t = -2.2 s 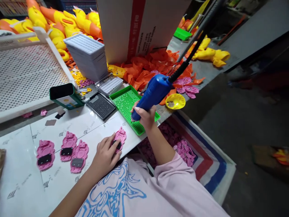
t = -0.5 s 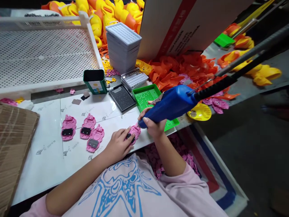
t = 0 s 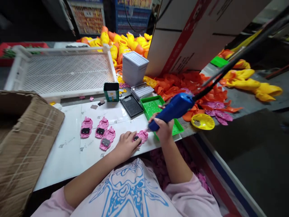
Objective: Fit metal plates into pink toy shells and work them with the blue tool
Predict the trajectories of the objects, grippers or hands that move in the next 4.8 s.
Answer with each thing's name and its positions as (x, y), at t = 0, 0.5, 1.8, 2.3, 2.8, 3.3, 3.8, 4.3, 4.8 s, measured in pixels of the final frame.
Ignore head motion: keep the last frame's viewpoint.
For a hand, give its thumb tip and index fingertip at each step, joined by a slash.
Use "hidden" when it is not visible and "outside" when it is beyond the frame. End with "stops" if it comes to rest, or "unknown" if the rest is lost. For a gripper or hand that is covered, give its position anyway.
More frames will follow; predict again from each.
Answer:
blue electric screwdriver: (173, 111) (235, 194) (204, 110) (190, 106) (187, 106) (187, 106) (211, 114) (189, 118) (179, 123)
pink toy shell with black plate: (140, 138) (152, 162) hidden hidden hidden hidden hidden hidden hidden
pink toy shell with grey plate: (107, 139) (107, 139) (140, 140) (142, 142) stops
pink toy shell with black plate: (102, 128) (102, 128) (134, 130) (138, 131) (138, 131) (138, 130) (137, 131) stops
pink toy shell with black plate: (86, 128) (86, 128) (123, 123) (126, 122) stops
left hand: (137, 147)/(141, 140) (154, 175)/(153, 155) (135, 139)/(139, 129) (138, 140)/(142, 130) (142, 148)/(144, 137) (142, 152)/(144, 140) (141, 152)/(144, 140) (142, 154)/(144, 141) (141, 156)/(143, 142)
right hand: (154, 119)/(157, 112) (202, 192)/(200, 169) (178, 113)/(179, 116) (169, 110)/(172, 111) (168, 110)/(170, 112) (166, 109)/(170, 112) (178, 121)/(178, 116) (162, 124)/(163, 122) (151, 129)/(155, 125)

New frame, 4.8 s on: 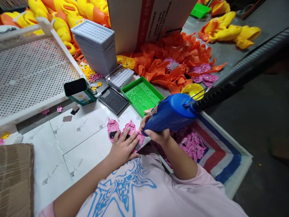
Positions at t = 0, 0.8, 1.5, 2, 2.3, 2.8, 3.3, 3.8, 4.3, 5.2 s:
blue electric screwdriver: (171, 115) (180, 88) (190, 85) (182, 87) (180, 88) (178, 89) (174, 87) (233, 81) (184, 106) (199, 115)
left hand: (141, 154)/(139, 139) (138, 149)/(140, 140) stops
right hand: (142, 131)/(145, 124) (156, 102)/(156, 103) (163, 100)/(163, 100) (158, 101)/(157, 102) (157, 101)/(155, 102) (157, 102)/(156, 103) (156, 100)/(157, 101) (182, 106)/(177, 100) (156, 123)/(157, 116) (168, 135)/(165, 128)

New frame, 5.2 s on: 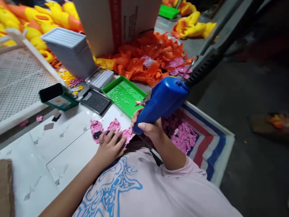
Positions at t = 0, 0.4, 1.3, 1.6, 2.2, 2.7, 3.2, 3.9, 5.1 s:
blue electric screwdriver: (161, 102) (278, 102) (153, 82) (151, 83) (171, 68) (151, 82) (151, 83) (144, 82) (136, 85)
pink toy shell with grey plate: (126, 137) (153, 138) hidden hidden hidden hidden hidden hidden hidden
pink toy shell with black plate: (113, 128) (117, 129) (121, 128) stops
pink toy shell with black plate: (97, 131) (97, 131) (108, 124) stops
left hand: (125, 147)/(126, 139) (150, 158)/(150, 133) (119, 139)/(118, 127) (119, 139)/(118, 127) (120, 141)/(121, 129) (120, 141)/(121, 129) (119, 142)/(115, 126) (117, 140)/(117, 126) (117, 139)/(117, 126)
right hand: (137, 125)/(137, 119) (216, 132)/(206, 105) (134, 98)/(136, 98) (134, 99)/(135, 100) (143, 91)/(143, 92) (133, 98)/(135, 98) (134, 98)/(135, 98) (132, 98)/(137, 96) (129, 104)/(133, 100)

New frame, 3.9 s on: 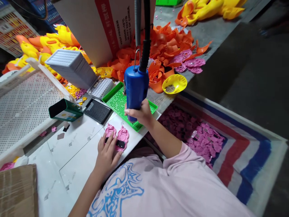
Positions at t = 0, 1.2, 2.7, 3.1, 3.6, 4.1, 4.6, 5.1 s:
blue electric screwdriver: (135, 92) (128, 96) (133, 103) (132, 106) (132, 105) (133, 105) (134, 111) (128, 107)
pink toy shell with black plate: (121, 139) (121, 139) (127, 143) stops
left hand: (118, 150)/(116, 136) (118, 149)/(117, 136) (133, 156)/(128, 143) stops
right hand: (123, 111)/(130, 107) (121, 117)/(126, 112) (118, 123)/(118, 111) (116, 129)/(119, 121) (116, 127)/(119, 120) (117, 128)/(120, 119) (115, 135)/(118, 126) (115, 131)/(117, 119)

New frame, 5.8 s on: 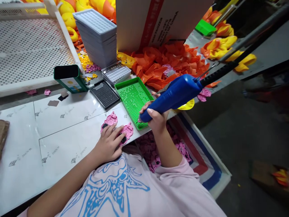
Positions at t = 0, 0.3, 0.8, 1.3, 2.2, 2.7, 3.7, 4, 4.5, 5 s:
blue electric screwdriver: (172, 97) (171, 99) (166, 98) (202, 96) (169, 103) (165, 107) (172, 97) (170, 98) (170, 103) (180, 98)
pink toy shell with black plate: (126, 134) (126, 134) (126, 133) (125, 134) (127, 134) (127, 135) (149, 151) hidden hidden hidden
pink toy shell with black plate: (109, 123) (110, 122) (109, 122) (109, 124) (107, 125) (107, 125) (108, 125) (108, 125) (109, 123) (119, 132)
left hand: (120, 144)/(126, 134) (122, 145)/(126, 134) (123, 145)/(125, 134) (124, 145)/(126, 133) (125, 146)/(126, 134) (125, 145)/(126, 134) (147, 173)/(152, 152) (129, 142)/(130, 140) (114, 129)/(110, 120) (120, 136)/(122, 130)
right hand: (147, 109)/(149, 102) (145, 111)/(148, 107) (142, 111)/(144, 110) (160, 110)/(160, 104) (140, 117)/(142, 106) (136, 120)/(140, 109) (148, 110)/(152, 97) (146, 111)/(149, 99) (144, 114)/(149, 100) (152, 111)/(157, 97)

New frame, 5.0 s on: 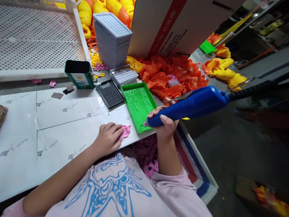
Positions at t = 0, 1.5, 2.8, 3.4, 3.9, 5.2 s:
blue electric screwdriver: (187, 106) (198, 103) (206, 114) (202, 110) (178, 109) (197, 113)
pink toy shell with black plate: (121, 132) (122, 132) (127, 129) (127, 130) (122, 132) (122, 132)
left hand: (121, 136)/(123, 130) (121, 137)/(124, 132) (133, 133)/(132, 135) (130, 133)/(132, 134) (127, 139)/(123, 125) (125, 140)/(121, 128)
right hand: (159, 115)/(164, 103) (164, 114)/(167, 102) (172, 129)/(164, 121) (166, 126)/(160, 119) (147, 122)/(149, 115) (159, 121)/(162, 113)

